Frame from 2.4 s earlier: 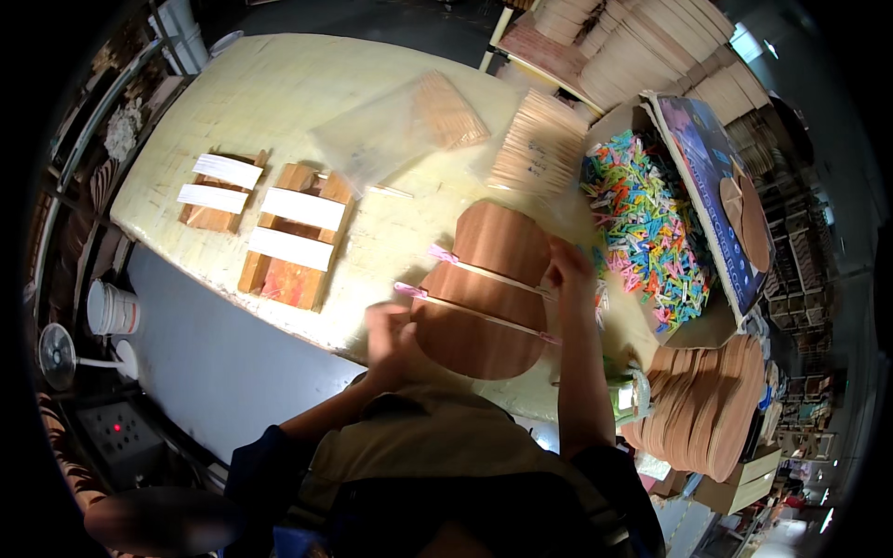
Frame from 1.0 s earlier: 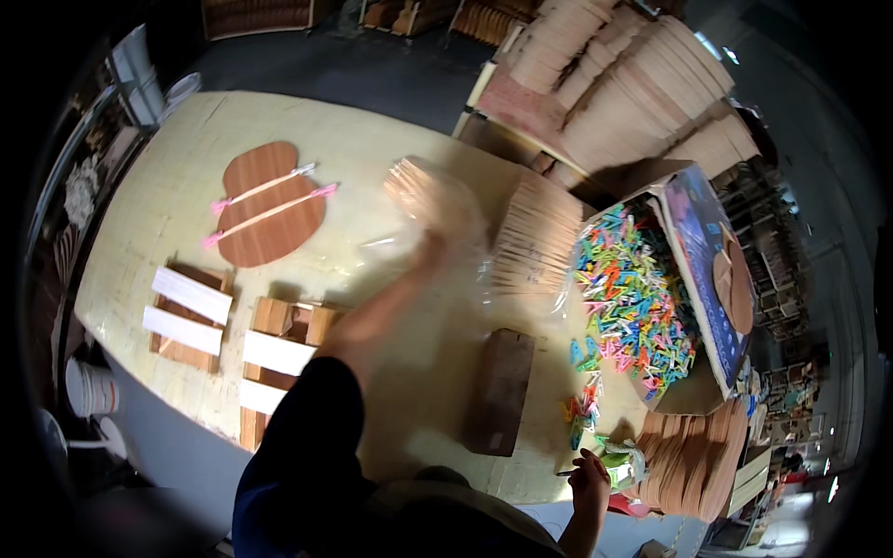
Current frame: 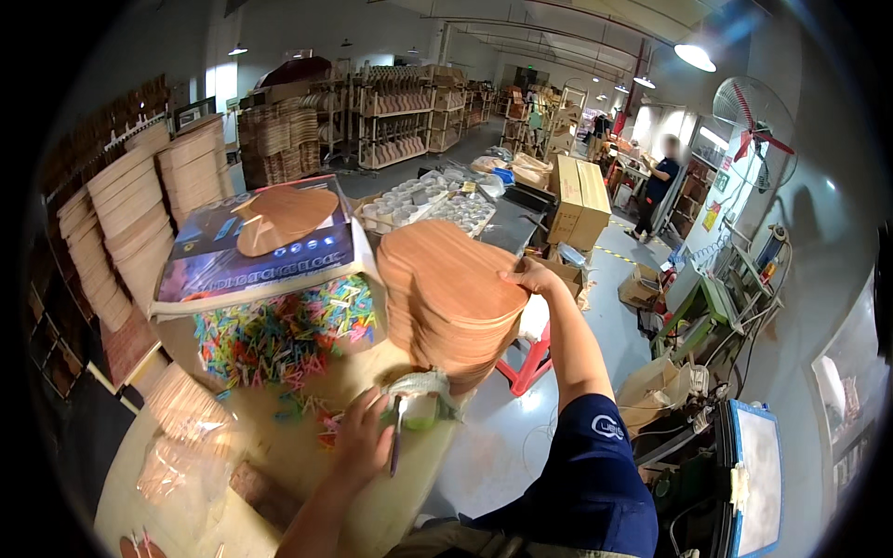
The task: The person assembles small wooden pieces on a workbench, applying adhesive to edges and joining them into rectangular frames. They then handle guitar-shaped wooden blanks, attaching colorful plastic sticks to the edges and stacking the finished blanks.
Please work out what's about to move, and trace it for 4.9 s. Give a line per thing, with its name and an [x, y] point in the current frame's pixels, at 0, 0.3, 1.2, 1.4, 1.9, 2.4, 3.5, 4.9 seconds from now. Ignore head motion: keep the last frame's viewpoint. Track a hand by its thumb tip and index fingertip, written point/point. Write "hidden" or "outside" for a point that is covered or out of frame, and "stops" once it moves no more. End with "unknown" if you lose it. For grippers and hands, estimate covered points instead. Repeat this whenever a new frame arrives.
guitar-shaped wooden blank: [452, 268] [446, 272] [304, 523] [296, 518] stops
thin wooden brace strip: hidden hidden hidden hidden outside outside [284, 508] hidden
left hand: [384, 434]/[380, 399] [454, 359]/[463, 316] outside/[293, 557] outside/[286, 557] outside outside [290, 504]/[290, 505] [291, 498]/[284, 487]
right hand: [491, 278]/[509, 266] [487, 284]/[510, 269] [366, 505]/[361, 500] [361, 460]/[356, 450] [352, 439]/[325, 425] [338, 430]/[322, 409] [319, 454]/[317, 452] [266, 547]/[266, 549]

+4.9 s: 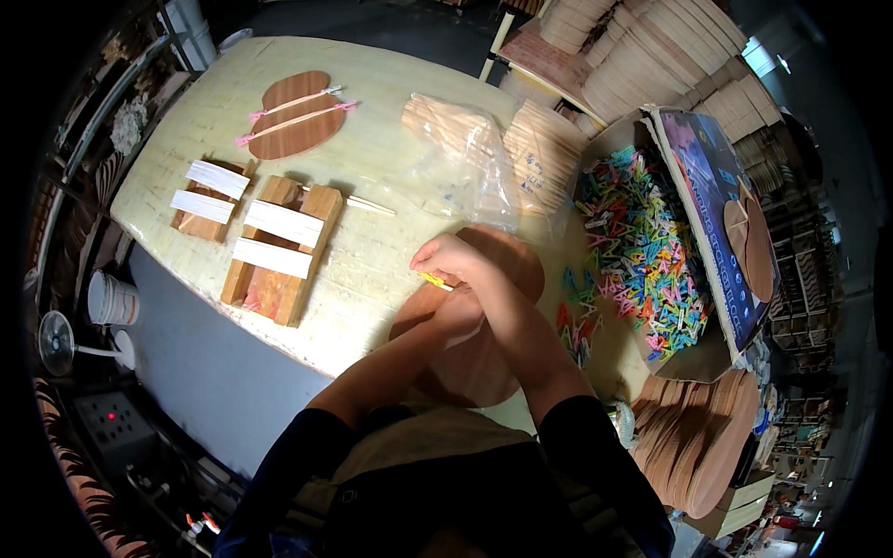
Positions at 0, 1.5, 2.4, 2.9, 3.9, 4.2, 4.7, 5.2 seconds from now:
guitar-shaped wooden blank: [470, 315] [470, 315] [470, 315] [470, 315] [470, 315] [469, 318] [400, 236] [295, 118]
thin wooden brace strip: hidden [480, 302] [480, 302] [480, 302] [480, 302] [480, 302] [406, 209] [291, 98]
thin wooden brace strip: hidden [189, 230] [466, 347] [466, 347] [463, 346] [462, 345] [395, 267] [291, 116]
blue plastic clothespin: hidden [536, 324] [536, 324] [536, 324] [536, 324] [536, 324] [481, 215] [327, 89]
yellow plastic clothespin: [434, 280] [427, 279] [427, 279] [427, 279] [427, 279] [427, 279] [336, 201] [246, 111]
orange plastic clothespin: hidden hidden [537, 374] [528, 373] [537, 374] [525, 344] [496, 281] [345, 106]
white plastic clothespin: hidden hidden hidden hidden [392, 319] [393, 317] [305, 258] [233, 135]
left hand: [488, 302]/[498, 291] [200, 220]/[200, 228] [453, 342]/[453, 343] [452, 344]/[453, 343] [454, 339]/[462, 335] [438, 348]/[448, 339] [339, 310]/[343, 295] [253, 120]/[263, 121]
right hand: [415, 270]/[411, 268] [547, 356]/[552, 347] [548, 379]/[550, 377] [540, 374]/[537, 373] [375, 310]/[374, 306] [454, 285]/[458, 263] [615, 379]/[609, 367] [612, 440]/[611, 431]

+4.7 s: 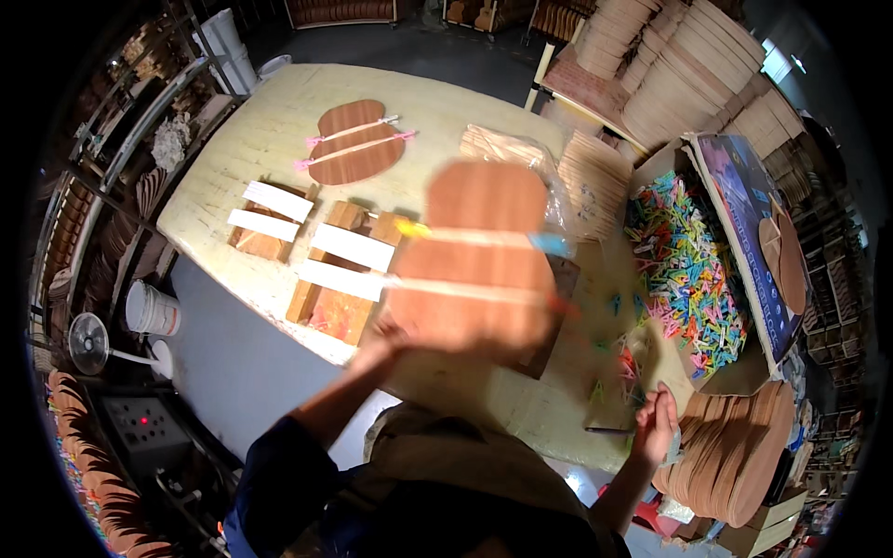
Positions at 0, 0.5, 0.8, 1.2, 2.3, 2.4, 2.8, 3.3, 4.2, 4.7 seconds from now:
guitar-shaped wooden blank: [474, 262] [354, 144] [374, 153] stops
guitar-shaped wooden blank: hidden hidden [767, 451] [752, 446] [530, 354] [528, 351] [531, 336] stops
thin wooden brace strip: [479, 237] [349, 125] hidden hidden [355, 133] stops
thin wooden brace strip: [470, 292] [351, 142] hidden hidden [360, 153] stops
thin wooden brace strip: hidden hidden hidden hidden hidden hidden hidden [336, 282] [538, 320] [539, 323]
blue plastic clothespin: [548, 244] [384, 117] [396, 120] stops
yellow plastic clothespin: [412, 227] [304, 134] hidden hidden [316, 147] stops
orange plastic clothespin: [562, 306] [402, 134] [414, 137] stops
white plastic clothespin: [380, 280] [293, 157] hidden hidden [309, 170] stops
left hand: [411, 331]/[415, 316] [312, 144]/[321, 145] [459, 186]/[457, 164] [690, 470]/[729, 469] [473, 338]/[483, 329] [476, 343]/[480, 330] [449, 310]/[441, 298] [324, 280]/[326, 285] [548, 325]/[549, 325] [551, 331]/[551, 328]
right hand: [666, 397]/[661, 386] [661, 456]/[660, 447] [744, 524]/[742, 520] [748, 482]/[758, 499] [565, 402]/[564, 400] [556, 405]/[556, 402] [591, 386]/[587, 372] [597, 372]/[603, 368] [592, 354]/[588, 351] [599, 338]/[609, 346]

